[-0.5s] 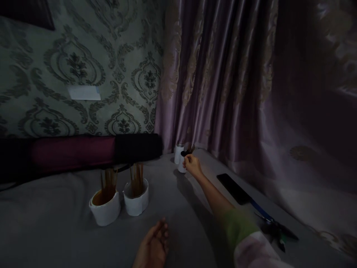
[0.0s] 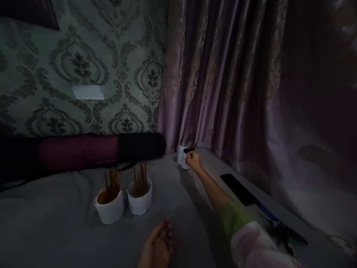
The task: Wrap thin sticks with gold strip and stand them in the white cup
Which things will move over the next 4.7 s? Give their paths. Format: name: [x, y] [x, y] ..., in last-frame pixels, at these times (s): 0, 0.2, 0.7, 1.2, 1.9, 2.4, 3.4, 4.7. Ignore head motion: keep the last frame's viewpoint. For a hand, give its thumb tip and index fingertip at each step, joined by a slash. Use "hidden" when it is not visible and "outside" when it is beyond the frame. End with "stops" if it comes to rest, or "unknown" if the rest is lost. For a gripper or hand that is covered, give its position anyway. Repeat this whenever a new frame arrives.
left hand: [165, 225]/[168, 221] [165, 224]/[168, 220] [165, 224]/[168, 220] [166, 225]/[168, 221] [165, 224]/[168, 220] [166, 224]/[167, 221] [158, 224]/[158, 220] [146, 223]/[148, 219]
right hand: [187, 154]/[186, 155] [187, 154]/[186, 154] [187, 153]/[186, 154] [186, 154]/[185, 155] [186, 155]/[185, 155] [186, 154]/[185, 153] [170, 171]/[168, 170] [148, 187]/[145, 187]

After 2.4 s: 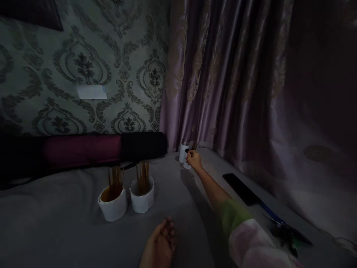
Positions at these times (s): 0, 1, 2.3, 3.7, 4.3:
wide white cup with pale interior holding sticks: [142, 196] [142, 196] [142, 197] [147, 193] [159, 187]
left hand: [168, 223]/[170, 219] [160, 222]/[161, 219] [149, 222]/[151, 218] stops
right hand: [188, 153]/[187, 152] [172, 170]/[170, 169] [150, 186]/[148, 185] [153, 186]/[153, 190] [166, 181]/[165, 184]

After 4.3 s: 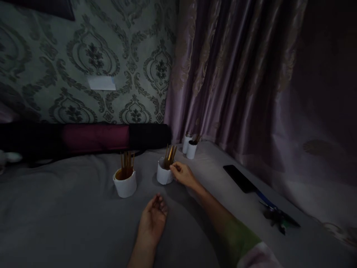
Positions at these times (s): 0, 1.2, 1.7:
wide white cup with pale interior holding sticks: [165, 172] [191, 167] [197, 162]
right hand: [171, 166]/[170, 170] [196, 162]/[195, 166] [202, 158]/[201, 162]

